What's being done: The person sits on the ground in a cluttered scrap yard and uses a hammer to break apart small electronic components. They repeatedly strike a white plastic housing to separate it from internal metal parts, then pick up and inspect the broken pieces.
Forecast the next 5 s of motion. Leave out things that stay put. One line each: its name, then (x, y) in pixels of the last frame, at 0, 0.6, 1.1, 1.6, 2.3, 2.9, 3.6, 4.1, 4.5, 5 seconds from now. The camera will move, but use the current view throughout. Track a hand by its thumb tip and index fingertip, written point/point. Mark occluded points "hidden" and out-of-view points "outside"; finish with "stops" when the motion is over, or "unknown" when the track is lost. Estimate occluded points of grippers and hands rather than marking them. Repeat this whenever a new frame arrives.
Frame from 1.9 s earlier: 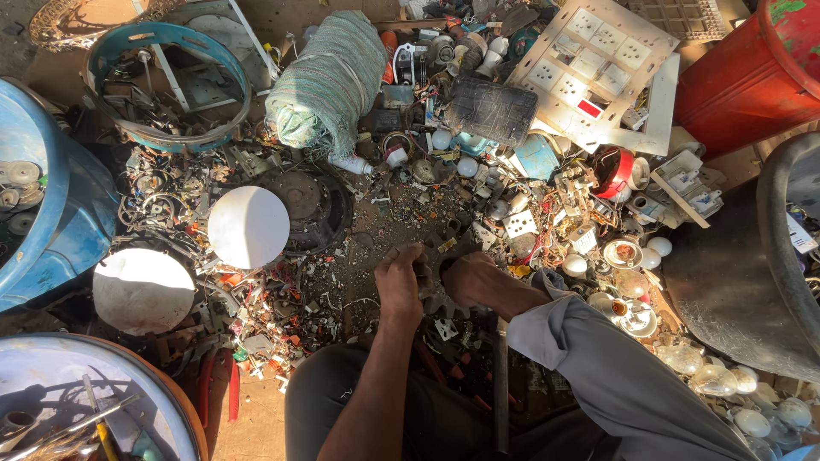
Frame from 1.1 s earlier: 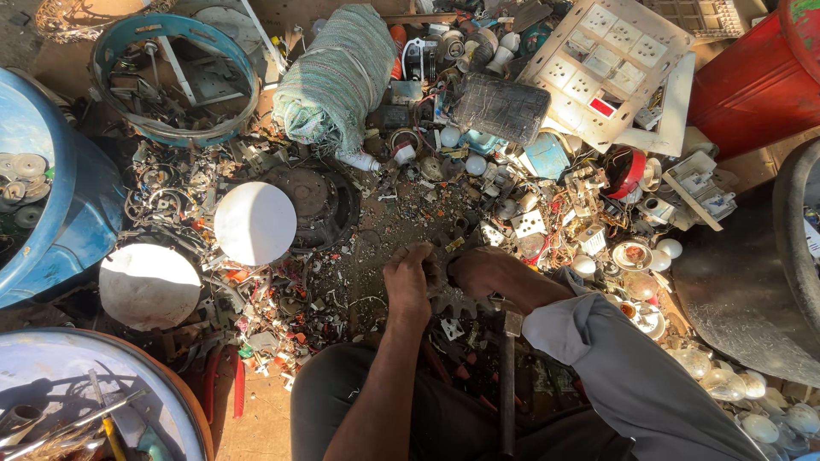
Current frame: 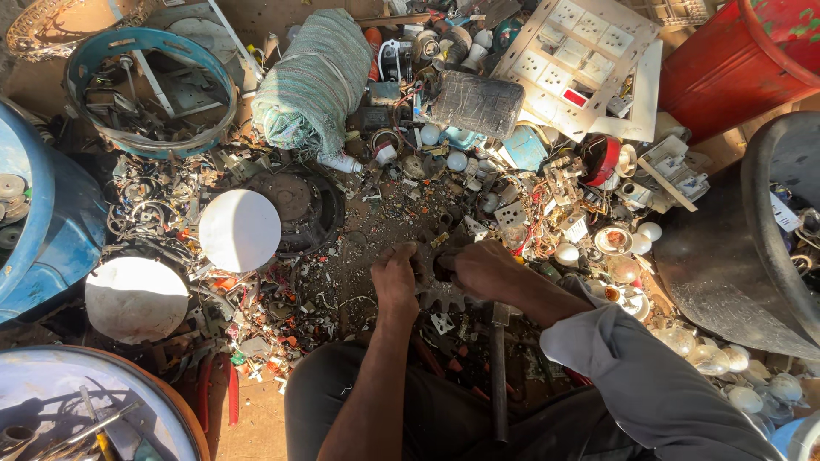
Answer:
black square plastic housing: (446, 262) (500, 349) (441, 441) hidden hidden hidden hidden hidden hidden hidden
small metal contact piece: hidden (431, 302) (440, 329) (450, 358) (468, 378) (468, 373) (472, 396) (467, 393) (469, 381) (467, 396)
left hand: (410, 245)/(415, 252) (424, 294)/(443, 286) (425, 358)/(430, 363) (432, 355)/(443, 358) (457, 370)/(466, 372) (457, 362)/(465, 369) (465, 377)/(471, 384) (462, 373)/(467, 384) (455, 371)/(458, 376) (457, 376)/(462, 384)
right hand: (467, 280)/(461, 276) (518, 324)/(501, 317) (461, 408)/(426, 406) outside (473, 383)/(467, 365) (476, 379)/(468, 366) (486, 406)/(481, 399) (480, 395)/(488, 394) (494, 382)/(485, 375) (483, 411)/(480, 405)

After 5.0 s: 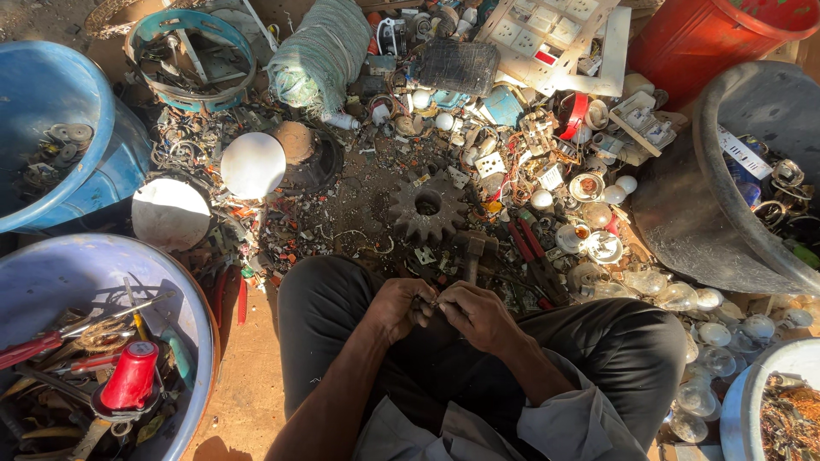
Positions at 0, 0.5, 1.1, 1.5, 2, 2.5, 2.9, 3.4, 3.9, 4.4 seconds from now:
small metal contact piece: (433, 301) (436, 304) (439, 297) (453, 273) (448, 228) (474, 239) (442, 256) (444, 257) (449, 256) (457, 249)
left hand: (428, 290)/(431, 295) (431, 289)/(434, 299) (430, 287)/(432, 291) (440, 266)/(443, 273) (434, 230)/(443, 232) (433, 227)/(454, 233) (411, 214)/(453, 220) (419, 217)/(451, 222) (428, 227)/(460, 234) (441, 238)/(448, 244)
right hand: (442, 307)/(441, 303) (447, 305)/(450, 305) (451, 298)/(443, 293) (463, 272)/(459, 269) (476, 249)/(473, 249) (486, 241)/(478, 234) (449, 264)/(453, 250) (446, 265)/(448, 258) (453, 258)/(453, 264) (474, 248)/(464, 256)

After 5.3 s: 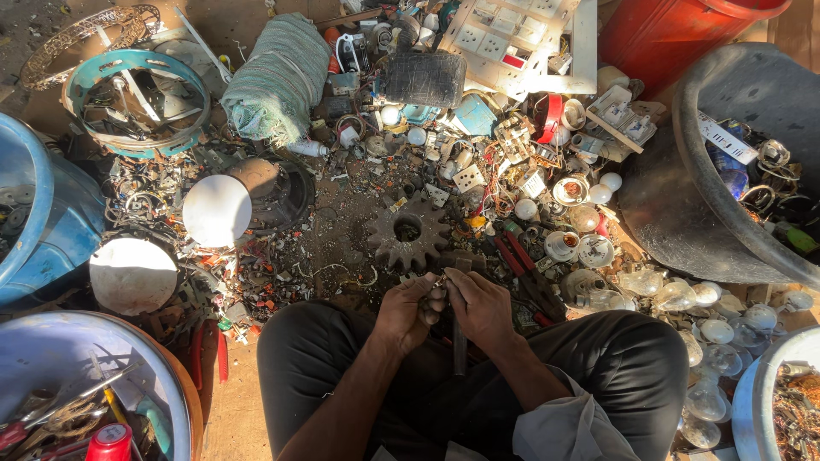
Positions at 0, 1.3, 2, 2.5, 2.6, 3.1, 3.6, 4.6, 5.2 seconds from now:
small metal contact piece: (441, 279) (417, 267) (452, 274) (444, 278) (442, 283) (446, 277) (451, 280) (450, 287) (419, 276)
left hand: (424, 275)/(435, 280) (401, 267)/(413, 265) (403, 270)/(399, 269) (437, 280)/(449, 282) (436, 275)/(447, 286) (430, 271)/(444, 273) (445, 285)/(448, 278) (444, 291)/(447, 287) (404, 273)/(419, 263)
right hand: (449, 285)/(450, 270) (459, 280)/(453, 275) (459, 279)/(452, 277) (450, 283)/(444, 277) (448, 286)/(443, 276) (452, 285)/(450, 272) (454, 285)/(457, 270) (456, 288)/(455, 281) (473, 270)/(461, 269)

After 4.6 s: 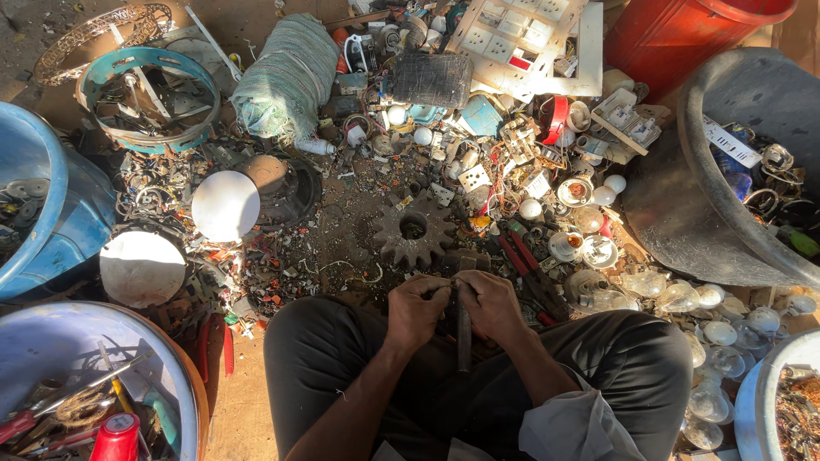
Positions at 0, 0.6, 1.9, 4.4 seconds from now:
small metal contact piece: (452, 283) (422, 273) hidden hidden
left hand: (447, 288)/(450, 283) (407, 270)/(422, 260) (435, 292)/(428, 298) (375, 232)/(367, 229)
right hand: (459, 284)/(457, 277) (476, 267)/(463, 265) unknown

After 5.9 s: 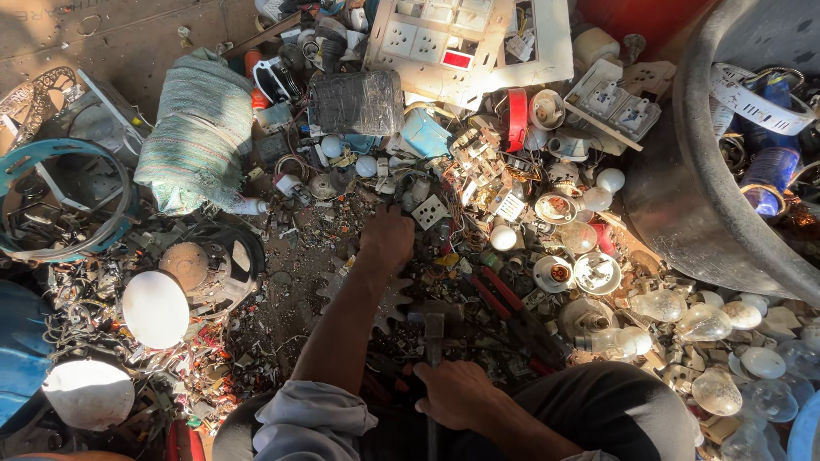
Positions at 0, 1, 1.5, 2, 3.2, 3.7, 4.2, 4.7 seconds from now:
hammer: (434, 352) (429, 365) (451, 347) (399, 328) (398, 332) (417, 313) (426, 353) (418, 374)
white plastic socket: hidden (368, 307) (358, 307) (357, 308) (355, 309) (352, 305) (372, 349) (396, 359)
left hand: (404, 239)/(399, 226) (341, 305)/(369, 283) (358, 322)/(347, 296) (365, 317)/(326, 281) (365, 317)/(322, 282) (363, 317)/(335, 288) (356, 344)/(382, 331) (347, 359)/(378, 343)
right hand: (420, 410)/(423, 382) (414, 403)/(417, 366) (432, 344)/(437, 358) (399, 365)/(404, 326) (394, 369)/(399, 329) (414, 351)/(419, 320) (423, 355)/(438, 325) (413, 364)/(404, 332)

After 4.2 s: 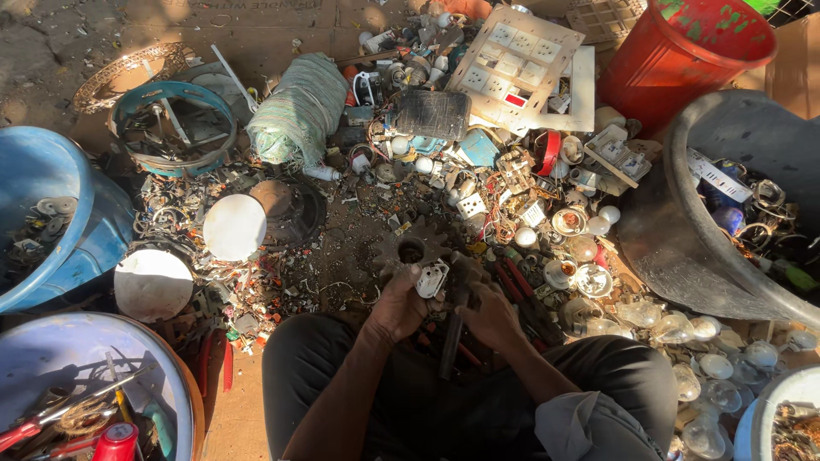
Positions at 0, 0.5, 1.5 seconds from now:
white plastic socket: (432, 278) (451, 287) (429, 289)
right hand: (457, 310)/(471, 289) (460, 300)/(456, 273) (452, 302)/(455, 276)

